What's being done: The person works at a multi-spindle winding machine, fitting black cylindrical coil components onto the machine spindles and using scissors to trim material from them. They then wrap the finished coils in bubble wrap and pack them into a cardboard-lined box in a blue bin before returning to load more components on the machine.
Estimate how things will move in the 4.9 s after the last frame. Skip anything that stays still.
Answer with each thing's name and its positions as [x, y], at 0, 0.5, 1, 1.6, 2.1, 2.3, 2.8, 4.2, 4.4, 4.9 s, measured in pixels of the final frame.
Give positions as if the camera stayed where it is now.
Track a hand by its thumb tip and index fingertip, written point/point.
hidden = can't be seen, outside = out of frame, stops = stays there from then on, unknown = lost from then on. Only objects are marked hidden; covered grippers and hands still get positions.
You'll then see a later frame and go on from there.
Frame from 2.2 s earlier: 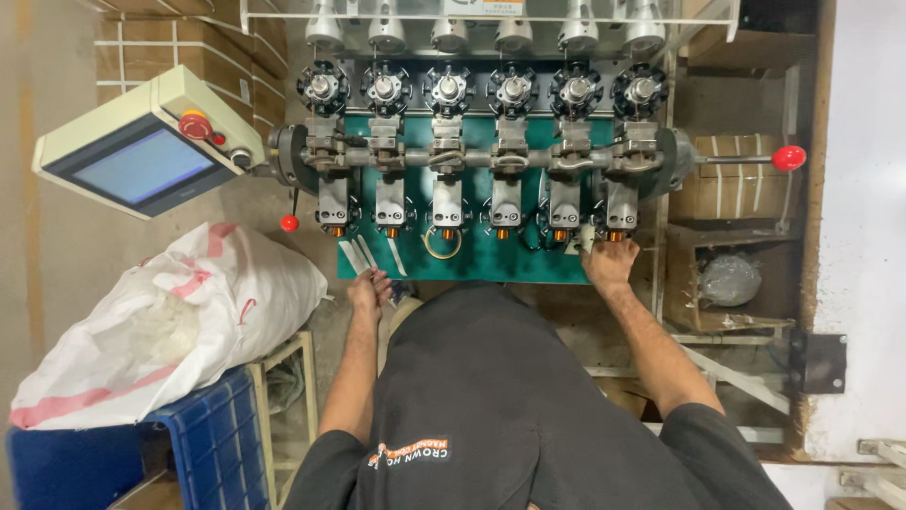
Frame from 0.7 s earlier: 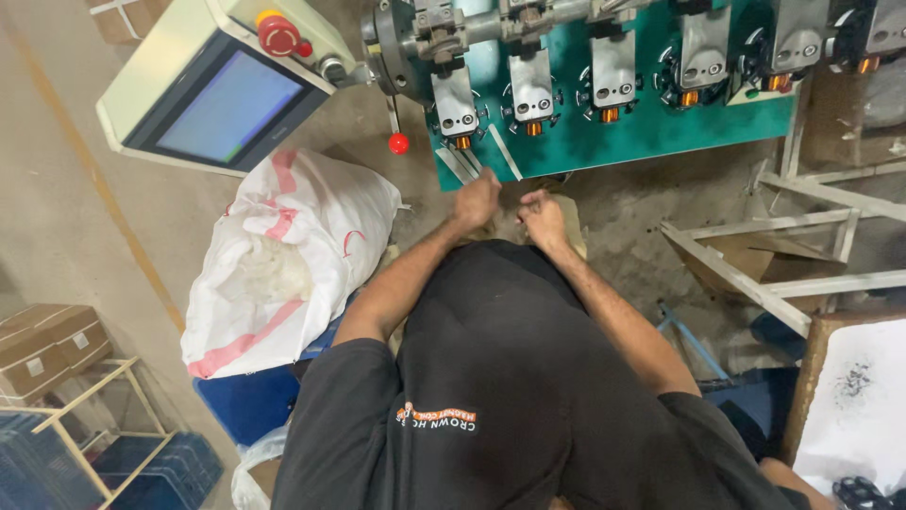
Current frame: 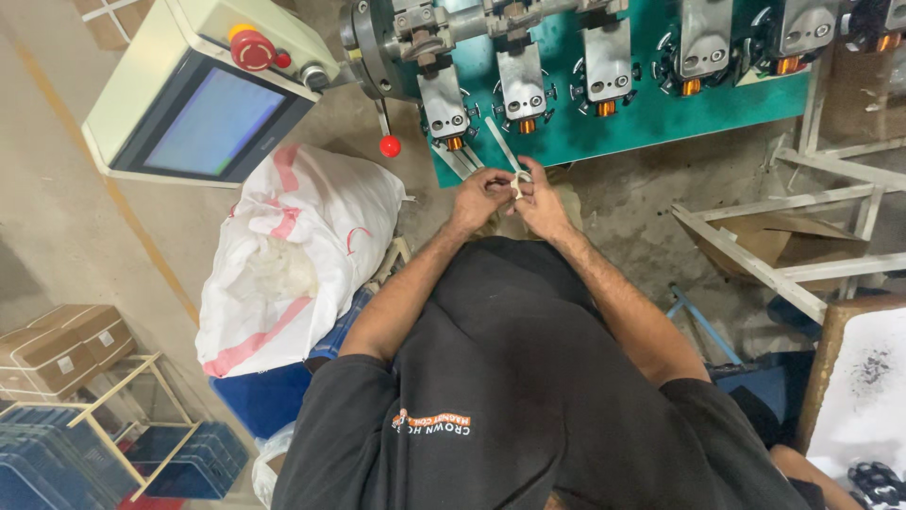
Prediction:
roll of masking tape: [520, 184] [514, 203] [512, 194] [518, 209] [518, 208] [508, 200] [500, 210] [583, 78] stops
black-handled scissors: hidden hidden hidden hidden hidden hidden hidden [662, 188] [853, 134] outside
left hand: [519, 186]/[516, 167] [443, 104]/[468, 91] [523, 177]/[515, 179] [504, 152]/[495, 148] [510, 137]/[496, 130] [517, 184]/[506, 183] [479, 124]/[464, 111] [576, 178]/[576, 173] [683, 157]/[684, 148] outside
right hand: [508, 192]/[513, 146] [500, 159]/[502, 162] [508, 179]/[493, 159] [500, 175]/[509, 165] [514, 175]/[504, 168] [502, 180]/[494, 161] [493, 170]/[489, 172] [661, 222]/[661, 221] [872, 181]/[873, 150] outside

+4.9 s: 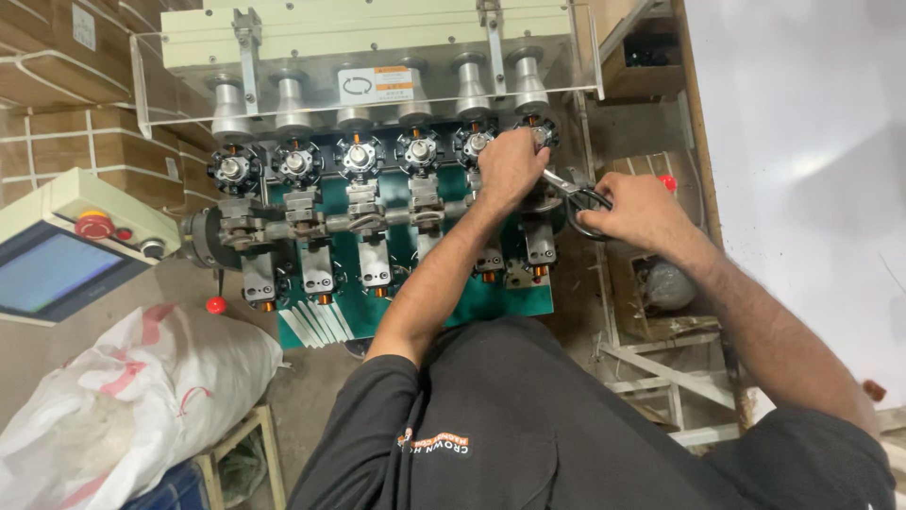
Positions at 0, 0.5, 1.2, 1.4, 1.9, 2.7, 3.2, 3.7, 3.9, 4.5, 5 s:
black-handled scissors: [578, 197] [572, 196] [516, 190] [509, 194] [525, 204] [469, 211] [440, 200] [411, 210] [427, 215] [362, 208] [355, 224]
left hand: [548, 150]/[535, 153] [510, 137]/[508, 133] [468, 156]/[461, 160] [464, 143]/[464, 143] [452, 182]/[458, 174] [391, 150]/[393, 149] [368, 167]/[357, 166] [351, 141]/[354, 140] [334, 166]/[333, 164] [298, 177]/[294, 180] [285, 165]/[284, 162]
right hand: [582, 218]/[602, 198] [592, 214]/[601, 199] [534, 207]/[542, 188] [527, 206]/[533, 192] [547, 216]/[550, 201] [490, 223]/[497, 207] [461, 215]/[470, 193] [427, 220]/[441, 207] [445, 225]/[455, 211] [383, 223]/[394, 198] [371, 236]/[388, 223]

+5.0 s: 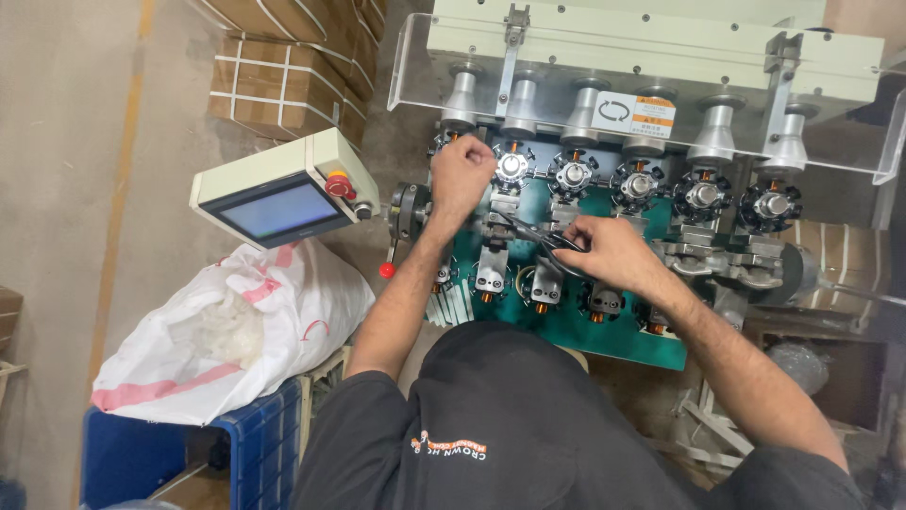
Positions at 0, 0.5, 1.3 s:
black-handled scissors: [544, 238] [543, 223] [494, 230]
left hand: [489, 159]/[489, 157] [463, 171]/[460, 162] [422, 155]/[423, 150]
right hand: [560, 257]/[575, 245] [554, 242]/[567, 223] [506, 247]/[522, 232]

